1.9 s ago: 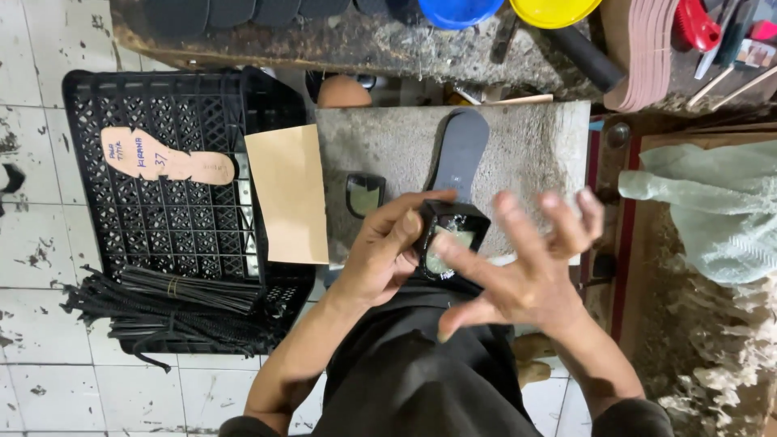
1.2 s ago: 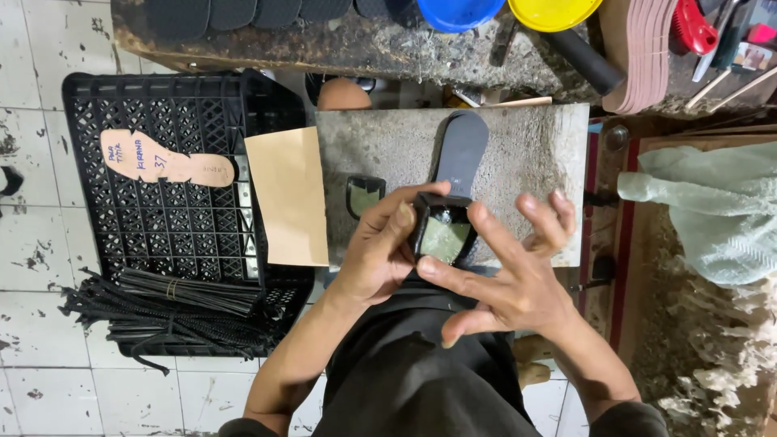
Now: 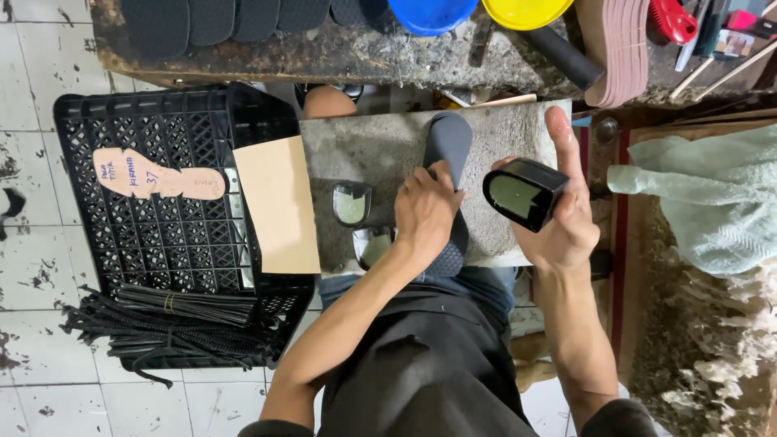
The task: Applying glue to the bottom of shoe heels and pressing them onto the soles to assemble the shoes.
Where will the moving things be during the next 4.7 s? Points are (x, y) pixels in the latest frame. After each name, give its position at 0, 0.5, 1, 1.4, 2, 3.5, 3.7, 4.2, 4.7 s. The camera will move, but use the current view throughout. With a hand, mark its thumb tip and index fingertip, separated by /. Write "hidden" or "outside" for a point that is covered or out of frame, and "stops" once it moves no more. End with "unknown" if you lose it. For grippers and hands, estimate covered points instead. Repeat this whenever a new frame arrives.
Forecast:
black block heel: (524, 193) (552, 190) (477, 219) (458, 224) (454, 224) (435, 195) (447, 193) (435, 190) (433, 189)
black rubber sole: (444, 188) (451, 193) (424, 233) (429, 262) (428, 267) (434, 252) (438, 249) (435, 245) (438, 252)
left hand: (463, 194)/(431, 174) (461, 192)/(455, 168) (392, 195)/(404, 182) (404, 219)/(445, 203) (410, 231)/(446, 209) (405, 199)/(437, 181) (422, 201)/(444, 189) (441, 206)/(431, 195) (438, 203)/(427, 195)
right hand: (570, 202)/(559, 114) (600, 203)/(601, 118) (471, 265)/(574, 167) (447, 263)/(555, 212) (444, 263)/(543, 216) (504, 206)/(534, 132) (478, 212)/(505, 134) (458, 205)/(476, 136) (458, 198)/(471, 138)

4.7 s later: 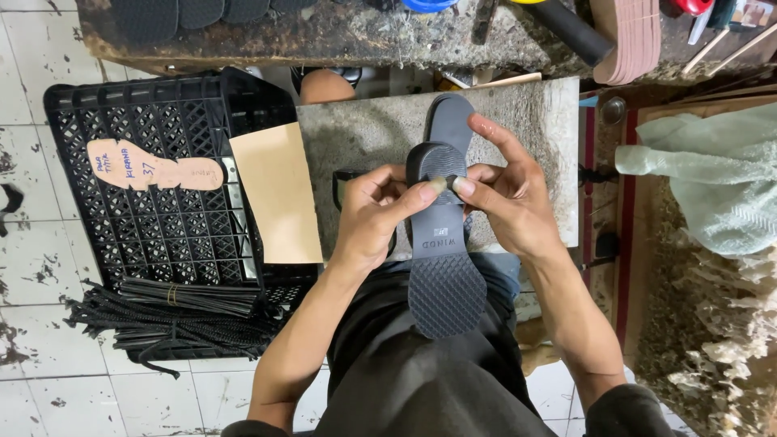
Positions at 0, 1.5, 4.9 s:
black block heel: (436, 174) (445, 166) outside
black rubber sole: (442, 239) (447, 234) outside

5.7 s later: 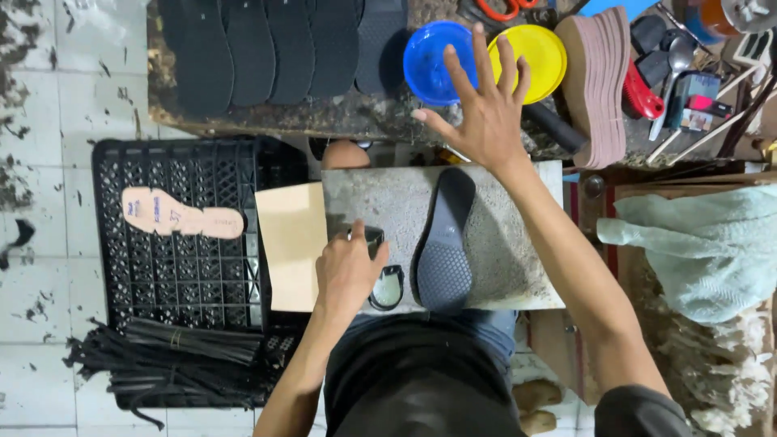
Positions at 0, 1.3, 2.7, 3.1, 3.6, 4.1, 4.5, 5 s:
black block heel: (367, 240) (428, 260) (441, 272) (432, 272) (431, 275) (436, 268) (432, 282) (449, 298)
left hand: (390, 244)/(358, 218) (400, 276)/(412, 233) (408, 260)/(436, 236) (396, 254)/(427, 233) (397, 262)/(424, 238) (403, 253)/(431, 232) (405, 261)/(437, 246) (456, 299)/(464, 235)
right hand: (415, 112)/(446, 47) (423, 364)/(423, 271) (435, 357)/(427, 271) (439, 365)/(434, 287) (441, 345)/(444, 265) (428, 379)/(417, 299) (453, 354)/(443, 263) (484, 303)/(453, 223)

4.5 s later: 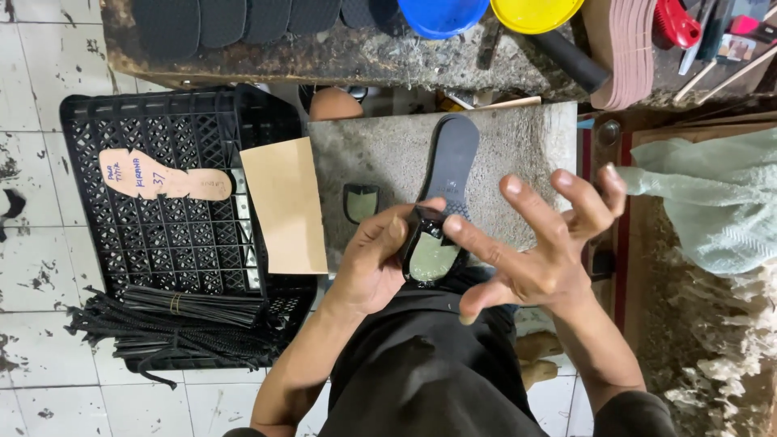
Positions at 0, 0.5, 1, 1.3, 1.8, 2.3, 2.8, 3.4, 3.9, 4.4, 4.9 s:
black block heel: (432, 246) (455, 261) (559, 195) (553, 196) (529, 217) (487, 234) (486, 234) (477, 245) (471, 238) (481, 241) (477, 243)
black rubber sole: (449, 180) (449, 180) (459, 188) (462, 192) (464, 232) (462, 276) (461, 277) (468, 287) (467, 285) (474, 284) (476, 289)
left hand: (400, 224)/(436, 206) (457, 265)/(467, 193) (479, 199)/(449, 165) (474, 193)/(455, 160) (425, 181)/(482, 183) (435, 233)/(472, 218) (438, 236)/(472, 219) (438, 250)/(470, 226) (438, 242)/(470, 217) (466, 271)/(465, 228) (477, 284)/(462, 257)
right hand: (454, 326)/(442, 225) (489, 269)/(453, 179) (608, 209)/(607, 118) (599, 211)/(597, 130) (547, 256)/(586, 159) (478, 274)/(579, 226) (477, 271)/(573, 223) (477, 279)/(562, 251) (491, 289)/(590, 207) (500, 267)/(549, 167) (497, 270)/(541, 166)

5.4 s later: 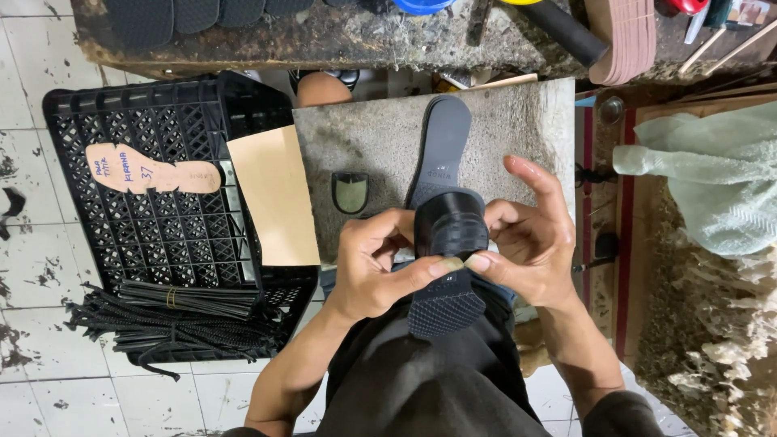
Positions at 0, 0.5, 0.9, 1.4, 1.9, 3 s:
black block heel: (450, 226) (441, 182) (445, 187) (460, 254) (456, 219) outside
black rubber sole: (447, 277) (443, 248) (443, 249) (439, 275) (443, 267) outside
left hand: (444, 264)/(435, 240) (440, 200)/(429, 190) (443, 208)/(432, 197) (449, 287)/(439, 256) (444, 260)/(430, 231) (429, 54)/outside
right hand: (473, 258)/(515, 152) (469, 201)/(483, 130) (465, 210)/(493, 129) (477, 297)/(546, 190) (478, 261)/(540, 154) outside

